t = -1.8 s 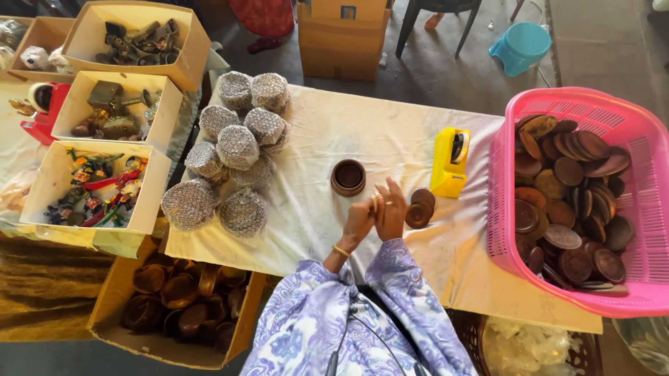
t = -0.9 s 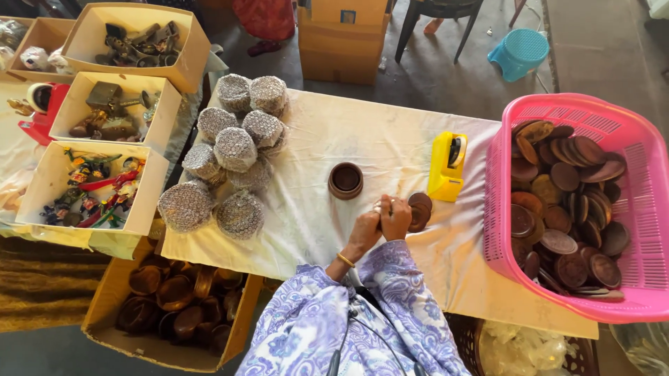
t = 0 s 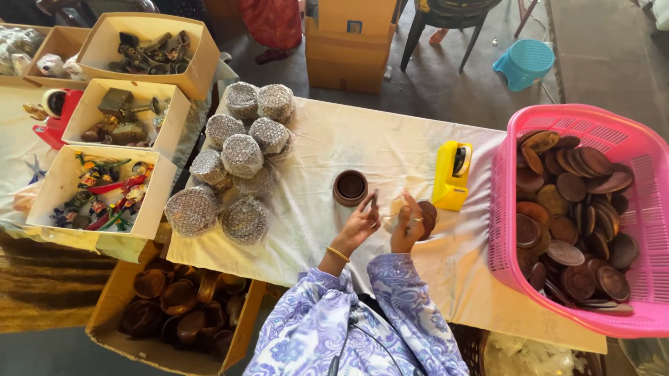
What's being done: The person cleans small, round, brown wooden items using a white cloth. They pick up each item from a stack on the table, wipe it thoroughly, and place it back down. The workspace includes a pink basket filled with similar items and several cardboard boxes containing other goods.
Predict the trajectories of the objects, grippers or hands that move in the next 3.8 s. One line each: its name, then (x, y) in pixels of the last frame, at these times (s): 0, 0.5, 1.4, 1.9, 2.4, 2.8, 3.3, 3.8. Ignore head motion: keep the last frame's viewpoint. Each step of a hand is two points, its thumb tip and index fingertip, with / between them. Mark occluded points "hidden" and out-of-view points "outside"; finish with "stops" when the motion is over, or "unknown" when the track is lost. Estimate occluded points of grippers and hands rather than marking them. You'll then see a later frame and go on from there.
white cloth: (397, 211) (385, 202) (363, 204) (381, 199) (376, 206) (390, 232) (388, 240) (415, 220)
round brown wooden coaster: (374, 202) (378, 218) (374, 217) (372, 216) (374, 217) (351, 199) (348, 185) (348, 185)
left hand: (371, 208)/(371, 193) (372, 205)/(389, 205) (337, 192)/(372, 193) (365, 195)/(375, 207) (371, 214)/(374, 224) (356, 205)/(355, 201) (342, 209)/(350, 191) (358, 210)/(354, 190)
right hand: (406, 206)/(407, 194) (394, 193)/(390, 183) (365, 211)/(367, 194) (384, 203)/(384, 197) (385, 201)/(378, 200) (391, 218)/(392, 224) (387, 229)/(389, 234) (408, 222)/(422, 213)

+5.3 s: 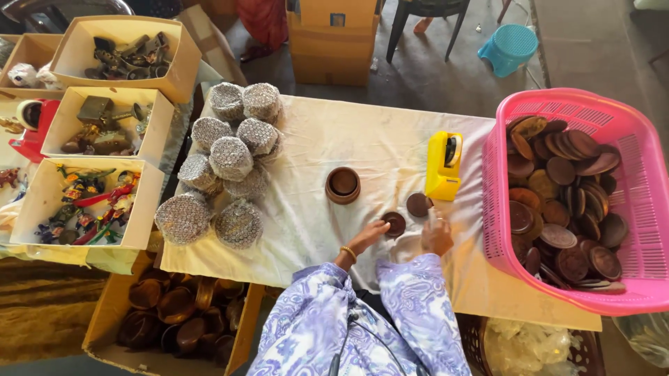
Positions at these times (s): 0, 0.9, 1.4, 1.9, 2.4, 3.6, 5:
white cloth: (432, 217) (366, 203) (365, 213) (367, 211) hidden (369, 201) (364, 205)
round brown wooden coaster: (393, 223) (363, 213) (369, 202) hidden hidden hidden (357, 191)
left hand: (390, 224)/(390, 231) (348, 199)/(376, 197) (354, 199)/(372, 194) (352, 202)/(370, 200) (379, 185)/(378, 204) (356, 190)/(374, 192) (346, 185)/(368, 183)
right hand: (415, 217)/(426, 206) (368, 219)/(368, 200) (370, 222)/(368, 212) (361, 213)/(361, 205) (372, 191)/(373, 181) (364, 198)/(363, 189) (366, 204)/(364, 192)

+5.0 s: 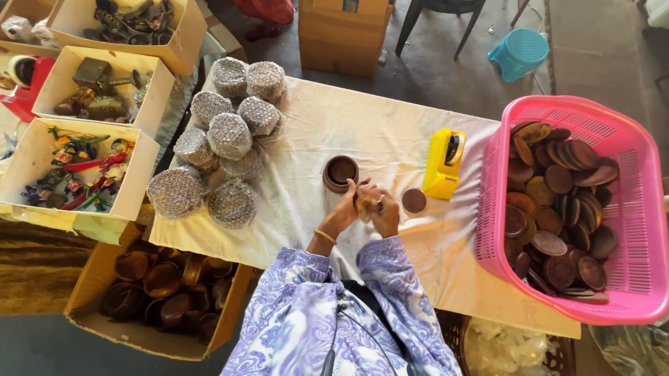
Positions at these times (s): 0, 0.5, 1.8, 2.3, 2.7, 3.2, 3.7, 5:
round brown wooden coaster: (363, 186) (361, 195) (363, 200) (365, 201) (366, 201) (365, 198) (367, 195) (362, 216)
left hand: (349, 179)/(372, 179) (347, 179)/(372, 176) (370, 195)/(374, 199) (362, 204)/(364, 203) (367, 203)/(370, 194) (366, 202)/(367, 196) (370, 200)/(367, 190) (359, 194)/(365, 208)
right hand: (369, 200)/(368, 188) (363, 196)/(365, 188) (373, 190)/(374, 181) (364, 202)/(359, 192) (378, 197)/(377, 185) (378, 196)/(377, 185) (379, 191)/(379, 181) (371, 199)/(368, 185)

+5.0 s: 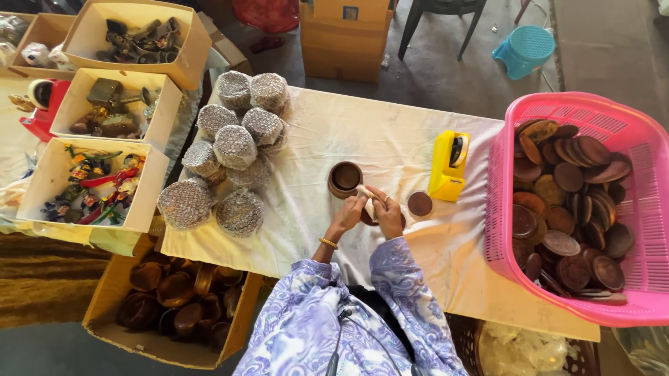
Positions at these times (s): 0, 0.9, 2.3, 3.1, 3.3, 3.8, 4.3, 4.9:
white cloth: (367, 198) (382, 206) (474, 144) (420, 208) (401, 181) (392, 180) (392, 196) (378, 201)
round brown wooden coaster: (368, 214) (370, 199) (466, 136) (406, 209) (392, 193) (378, 190) (369, 197) (357, 209)
left hand: (364, 193)/(370, 207) (375, 199)/(379, 211) (437, 353)/(451, 356) (375, 206)/(375, 200) (390, 196)/(386, 206) (379, 187)/(367, 182) (361, 205)/(354, 195) (362, 207)/(359, 201)
right hand: (376, 197)/(373, 183) (390, 197)/(385, 185) (481, 138)/(479, 129) (418, 211)/(415, 192) (401, 186)/(402, 167) (391, 187)/(396, 169) (390, 198)/(397, 183) (366, 207)/(383, 188)

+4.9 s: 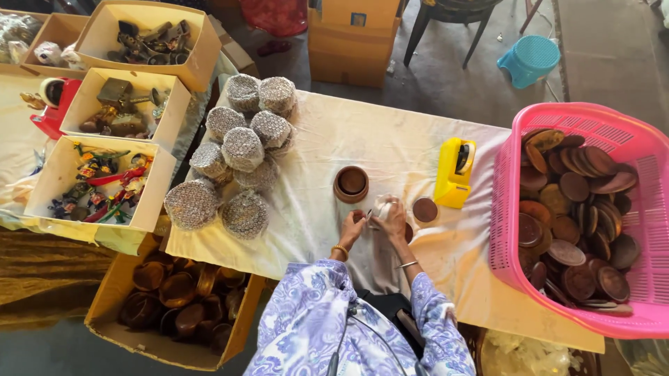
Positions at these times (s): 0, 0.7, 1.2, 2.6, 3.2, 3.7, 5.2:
white cloth: (382, 210) (404, 205) (385, 196) (383, 210) (389, 213) (372, 204) (380, 211)
round brown wooden coaster: (361, 217) (384, 203) (383, 213) (372, 205) (376, 212) (368, 194) (388, 203)
left hand: (366, 216)/(362, 209) (379, 205)/(382, 201) (380, 200)/(390, 206) (366, 192)/(386, 198) (369, 196)/(386, 201) (353, 190)/(374, 184) (376, 198)/(395, 197)
right hand: (370, 216)/(387, 198) (400, 201)/(408, 194) (387, 208)/(385, 191) (377, 208)/(380, 200) (385, 206)/(382, 194) (368, 219)/(369, 199) (381, 208)/(386, 201)

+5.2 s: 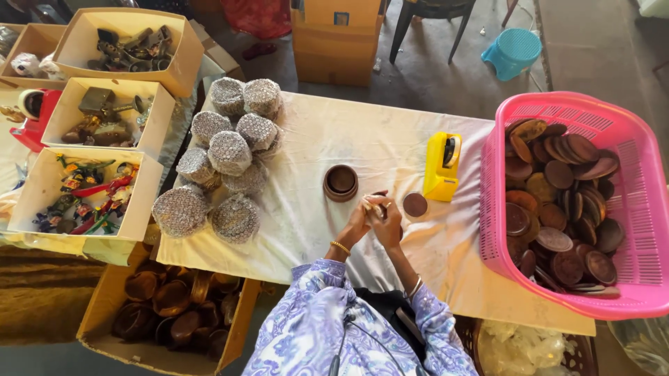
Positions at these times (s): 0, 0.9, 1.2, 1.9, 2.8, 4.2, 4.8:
white cloth: (371, 206) (385, 207) (379, 200) (373, 195) (372, 198) (379, 213) (375, 207)
round brown wooden coaster: (379, 198) (374, 214) (369, 209) (370, 217) (361, 193) (374, 223) (375, 219)
left hand: (367, 194)/(386, 192) (383, 206)/(375, 202) (365, 189)/(366, 200) (369, 197)/(376, 206) (350, 187)/(356, 192) (372, 213)/(372, 229) (373, 207)/(374, 222)

